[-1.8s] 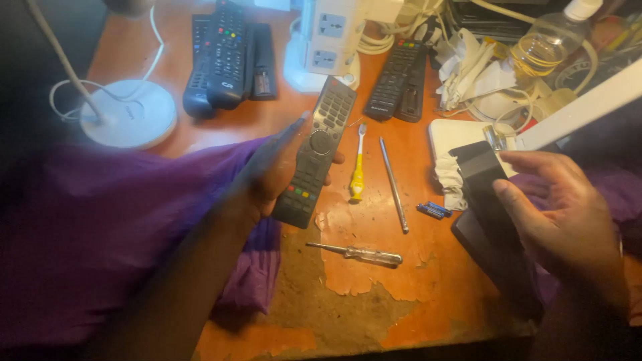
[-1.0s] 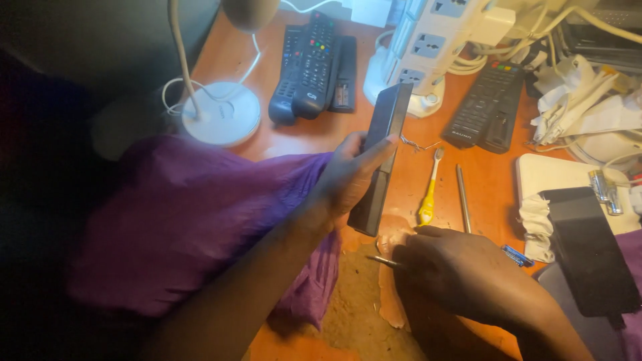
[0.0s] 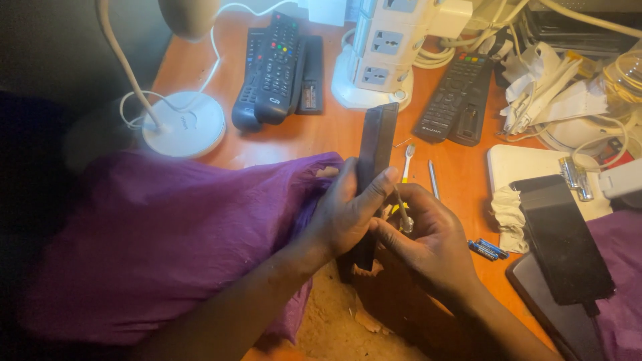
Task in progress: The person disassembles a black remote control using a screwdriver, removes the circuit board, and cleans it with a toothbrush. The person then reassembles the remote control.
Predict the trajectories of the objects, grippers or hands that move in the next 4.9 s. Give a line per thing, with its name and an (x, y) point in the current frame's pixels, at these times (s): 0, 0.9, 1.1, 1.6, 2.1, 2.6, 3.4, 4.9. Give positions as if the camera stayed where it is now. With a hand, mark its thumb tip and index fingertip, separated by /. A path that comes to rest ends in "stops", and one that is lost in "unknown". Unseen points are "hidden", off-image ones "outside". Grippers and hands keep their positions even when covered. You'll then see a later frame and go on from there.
black remote control casing: (373, 180) (370, 180) (370, 180) (379, 186) (386, 195) (390, 191) (360, 173) (339, 161)
clear-handled screwdriver: (403, 215) (410, 212) (409, 208) (419, 213) (428, 212) (426, 209) (431, 201) (419, 199)
left hand: (392, 171)/(382, 184) (382, 165)/(379, 175) (384, 165)/(380, 176) (395, 174)/(388, 182) (406, 189)/(393, 194) (407, 193)/(396, 186) (373, 170)/(372, 162) (366, 167)/(364, 150)
right hand: (371, 223)/(379, 207) (381, 218)/(378, 198) (386, 215)/(377, 196) (390, 212)/(380, 193) (400, 220)/(390, 206) (402, 218)/(400, 193) (413, 213)/(418, 189) (413, 216)/(421, 192)

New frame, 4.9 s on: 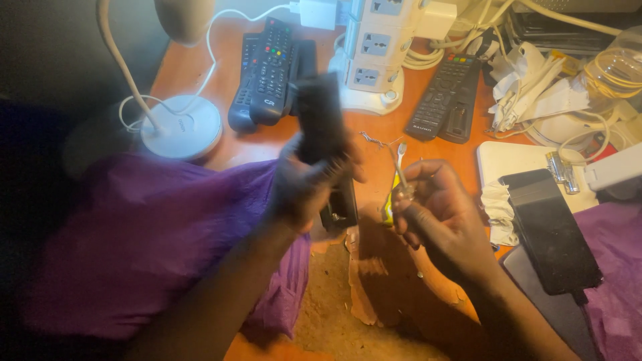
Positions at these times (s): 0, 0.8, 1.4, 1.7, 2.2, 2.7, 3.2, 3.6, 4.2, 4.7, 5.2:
black remote control casing: (327, 150) (307, 156) (311, 159) (312, 159) (308, 158) (308, 155) (308, 145) (311, 151) (322, 145) (338, 153) (351, 168)
clear-handled screwdriver: (404, 186) (368, 210) (368, 212) (370, 211) (368, 212) (369, 210) (371, 199) (366, 208) (375, 206) (375, 206) (383, 202)
left hand: (352, 155)/(351, 140) (322, 155)/(319, 140) (328, 160)/(316, 159) (328, 162)/(314, 162) (325, 168)/(309, 163) (330, 170)/(315, 161) (337, 166)/(328, 148) (332, 178)/(316, 156) (348, 169)/(345, 140) (357, 150)/(349, 129) (374, 154)/(354, 119)
right hand: (400, 203)/(407, 180) (376, 220)/(362, 208) (374, 221)/(358, 211) (371, 221)/(359, 207) (374, 219)/(359, 208) (372, 221)/(363, 204) (372, 216)/(365, 196) (368, 218)/(356, 204) (375, 216)/(361, 200) (382, 215)/(371, 194) (387, 211)/(379, 181)

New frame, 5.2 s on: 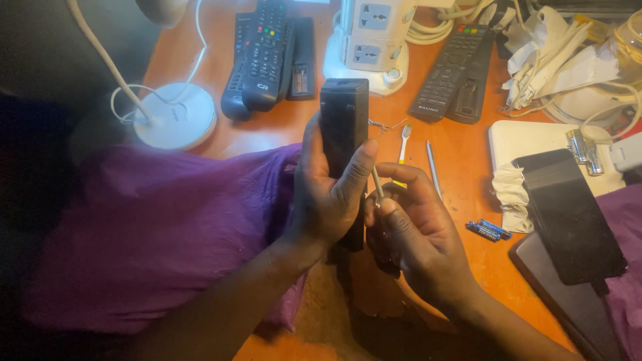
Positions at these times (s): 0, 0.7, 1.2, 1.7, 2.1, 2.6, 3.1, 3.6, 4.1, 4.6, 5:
black remote control casing: (345, 160) (359, 180) (387, 181) (389, 187) (367, 188) (356, 187) (357, 187) (354, 188) (353, 188) (347, 181) (341, 175)
clear-handled screwdriver: (380, 197) (424, 176) (432, 168) (438, 165) (437, 168) (441, 166) (443, 167) (443, 167) (444, 167) (449, 162) (474, 149)
green circuit board: hidden hidden hidden hidden (374, 179) (373, 172) (373, 174) (372, 173) (371, 173) (368, 167) (360, 158)
black keypad panel with red button: hidden hidden hidden hidden (407, 163) (411, 169) (412, 170) (410, 173) (410, 172) (413, 162) (440, 146)
left hand: (368, 144)/(347, 106) (381, 160)/(358, 147) (398, 169)/(415, 158) (391, 167)/(408, 179) (368, 152)/(394, 159) (370, 145)/(389, 165) (367, 146)/(388, 166) (364, 145)/(389, 166) (363, 145)/(394, 169) (357, 145)/(386, 156) (349, 138)/(374, 149)
right hand: (385, 206)/(376, 173) (397, 180)/(402, 189) (409, 168)/(417, 156) (407, 168)/(418, 155) (410, 170)/(416, 144) (409, 179)/(424, 146) (409, 181)/(423, 147) (413, 177)/(418, 146) (412, 176)/(417, 146) (418, 168)/(418, 149) (441, 152)/(445, 138)

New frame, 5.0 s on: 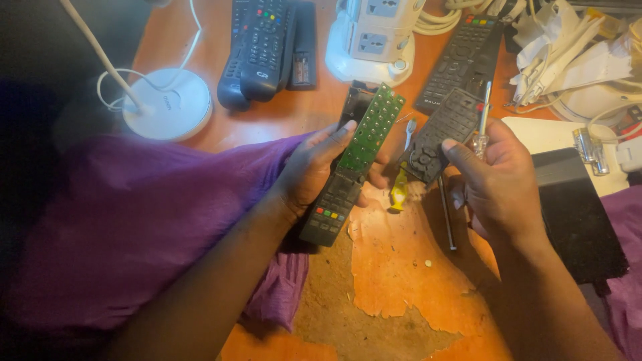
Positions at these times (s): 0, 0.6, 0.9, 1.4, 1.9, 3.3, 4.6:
black remote control casing: (343, 163) (340, 164) (340, 163) (339, 158) (338, 157) (329, 117) (350, 128)
clear-handled screwdriver: (480, 138) (459, 146) (458, 145) (455, 144) (454, 145) (390, 180) hidden
green circuit board: (363, 145) (362, 147) (361, 144) (356, 139) (352, 136) (352, 119) (389, 104)
black keypad panel with red button: (445, 135) (419, 158) (411, 156) (388, 141) stops
black battery compartment piece: hidden hidden hidden hidden hidden (368, 184) (406, 181)
left hand: (353, 124)/(378, 137) (350, 120)/(376, 148) (350, 119)/(371, 139) (342, 114)/(364, 134) (335, 108)/(361, 132) (356, 119)/(345, 110) (387, 165)/(354, 90)
right hand: (447, 141)/(450, 126) (437, 150)/(442, 124) (436, 152)/(433, 132) (440, 150)/(438, 140) (445, 152)/(437, 139) (372, 192)/(358, 161) (403, 189)/(419, 140)

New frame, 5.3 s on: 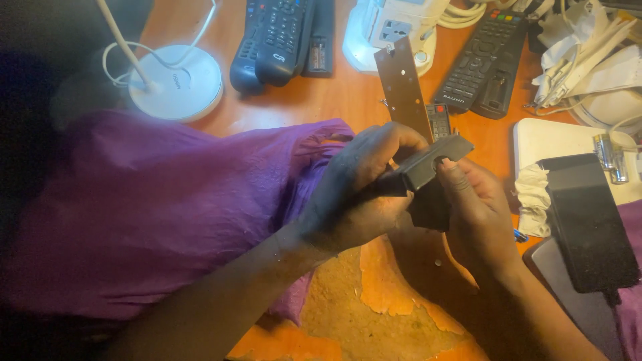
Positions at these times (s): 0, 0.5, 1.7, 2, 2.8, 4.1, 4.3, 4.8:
black remote control casing: (416, 172) (407, 183) (353, 120) (351, 121) (335, 100) (364, 111) (380, 122) (384, 125)
green circuit board: (404, 95) (404, 95) (385, 92) (389, 96) (385, 96) (429, 122) (434, 140) (438, 148)
black keypad panel with four coloured buttons: hidden hidden (428, 177) (439, 157) (442, 147) (453, 180) stops
black battery compartment piece: (431, 206) (436, 208) (421, 191) (417, 186) (377, 179) (369, 191) (371, 200) (382, 195)
left hand: (420, 179)/(419, 164) (425, 182)/(426, 166) (419, 157)/(416, 131) (417, 150)/(409, 126) (385, 133)/(398, 118) (393, 141)/(423, 142) (403, 150)/(415, 165) (409, 155)/(420, 158)
right hand: (444, 161)/(449, 197) (443, 158)/(441, 192) (421, 182)/(418, 140) (444, 168)/(426, 161) (453, 148)/(446, 136) (451, 155)/(440, 136) (448, 152)/(441, 153) (454, 149)/(455, 162)

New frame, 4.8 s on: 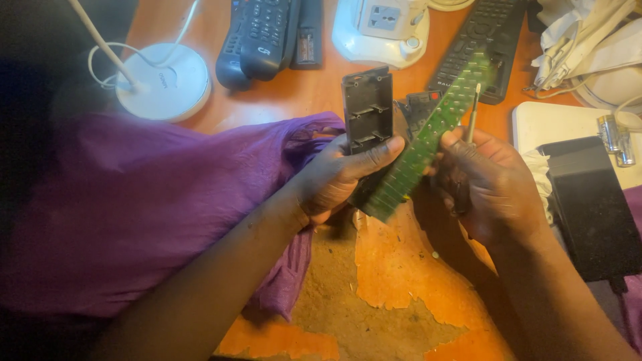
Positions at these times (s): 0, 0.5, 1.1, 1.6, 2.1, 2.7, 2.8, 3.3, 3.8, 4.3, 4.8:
black remote control casing: (368, 114) (347, 98) (341, 96) (353, 143) (353, 143) hidden hidden hidden hidden hidden hidden
clear-handled screwdriver: (469, 138) (498, 122) (499, 131) (486, 140) (458, 163) (462, 152) (458, 151) (463, 160) stops
yellow and white toothbrush: (403, 182) (403, 182) (403, 182) (403, 182) (403, 182) (403, 182) (403, 182) (403, 182) (411, 187) (425, 159) (466, 114)
green circuit board: (430, 136) (453, 117) (462, 111) (453, 117) (439, 125) (392, 98) (389, 95) (392, 86) (395, 84) (400, 79) (380, 67)
black battery compartment piece: (368, 188) (370, 160) (380, 184) stops
left hand: (399, 144)/(412, 148) (377, 120)/(389, 131) (362, 123)/(363, 93) (352, 124)/(355, 86) (412, 174)/(421, 171) (339, 87)/(405, 135) (337, 88)/(405, 148) (330, 84)/(399, 119) (330, 87)/(403, 122) (341, 85)/(403, 126) (340, 85)/(381, 128)
right hand: (447, 136)/(448, 150) (472, 124)/(478, 128) (478, 117)/(480, 129) (467, 123)/(472, 133) (447, 141)/(449, 156) (480, 156)/(456, 132) (479, 159)/(455, 136) (439, 177)/(424, 174) (408, 206)/(401, 171) (443, 187)/(421, 182) (479, 139)/(474, 112)

